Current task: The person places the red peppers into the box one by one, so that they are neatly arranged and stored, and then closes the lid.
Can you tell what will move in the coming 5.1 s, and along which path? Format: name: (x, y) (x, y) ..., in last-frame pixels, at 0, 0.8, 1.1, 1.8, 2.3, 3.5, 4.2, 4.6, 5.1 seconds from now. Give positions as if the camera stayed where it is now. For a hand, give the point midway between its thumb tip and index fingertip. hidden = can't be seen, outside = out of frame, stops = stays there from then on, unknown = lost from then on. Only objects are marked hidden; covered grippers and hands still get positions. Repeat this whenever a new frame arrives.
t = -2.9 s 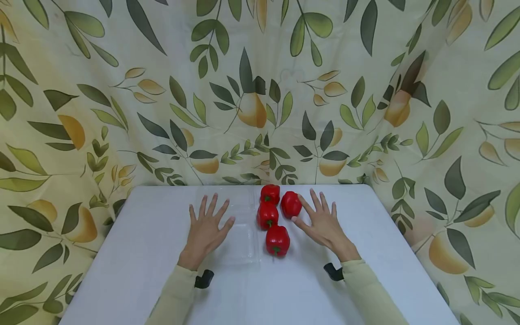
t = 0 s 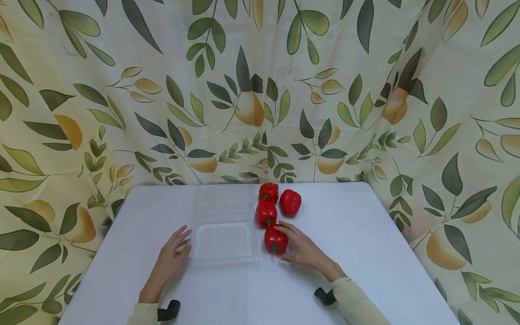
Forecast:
red bell pepper: (276, 239) (277, 240) (278, 240) (286, 237) (287, 231) (275, 221) (260, 221) (250, 223) (241, 226)
right hand: (286, 243) (285, 243) (285, 242) (292, 239) (293, 233) (281, 223) (269, 224) (261, 226) (252, 227)

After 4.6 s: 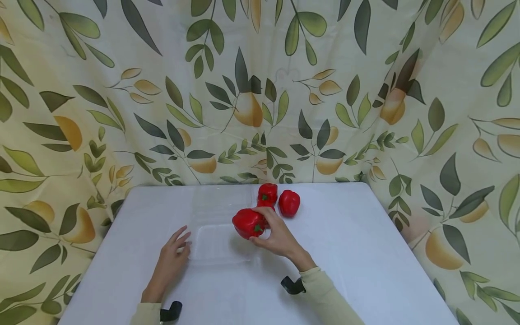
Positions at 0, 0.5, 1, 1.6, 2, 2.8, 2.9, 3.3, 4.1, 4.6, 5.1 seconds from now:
red bell pepper: (249, 223) (239, 226) (231, 230) (218, 229) (213, 230) (212, 228) (212, 228) (211, 227) (209, 228) stops
right hand: (260, 226) (251, 227) (242, 230) (231, 229) (225, 229) (223, 225) (224, 226) (225, 225) (225, 225) (223, 224) (220, 217)

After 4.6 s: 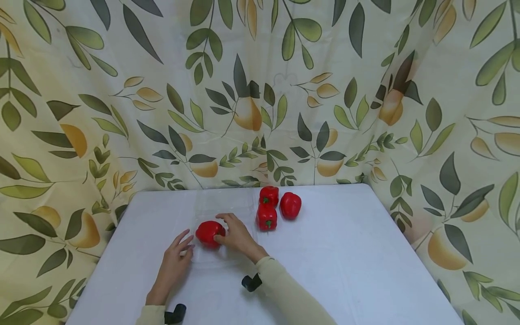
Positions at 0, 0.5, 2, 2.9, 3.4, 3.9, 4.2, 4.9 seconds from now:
right hand: (224, 227) (221, 220) (260, 213) (286, 218) (299, 216) (303, 216) (305, 214) (301, 200)

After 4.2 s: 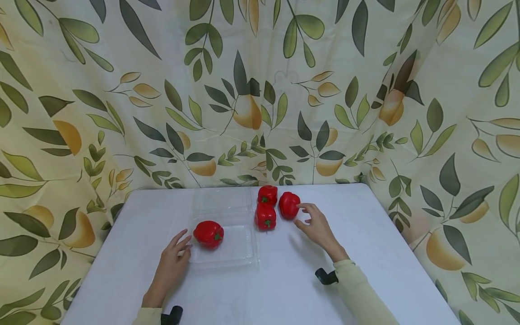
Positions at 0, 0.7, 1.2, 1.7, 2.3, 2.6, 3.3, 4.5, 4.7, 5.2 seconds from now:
right hand: (304, 214) (301, 200) (298, 196) (297, 199) (299, 200) (298, 200) (305, 204) (304, 202) (303, 203) (295, 206)

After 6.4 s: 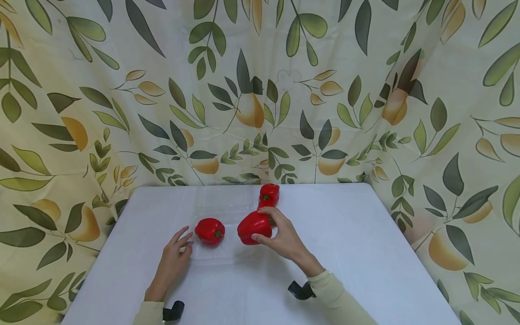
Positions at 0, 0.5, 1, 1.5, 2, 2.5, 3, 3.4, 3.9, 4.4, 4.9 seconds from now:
red bell pepper: (254, 228) (243, 233) (237, 234) (237, 229) (238, 227) stops
right hand: (264, 224) (253, 229) (246, 231) (248, 226) (249, 224) (248, 224) (248, 225) (249, 226) (249, 226) (251, 220) (260, 208)

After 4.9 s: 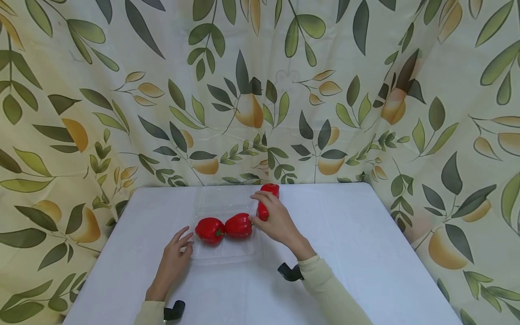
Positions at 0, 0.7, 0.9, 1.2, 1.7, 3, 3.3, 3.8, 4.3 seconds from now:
right hand: (260, 208) (285, 192) (290, 192) (292, 193) (295, 197) (278, 213) (277, 214) (280, 216) (284, 216)

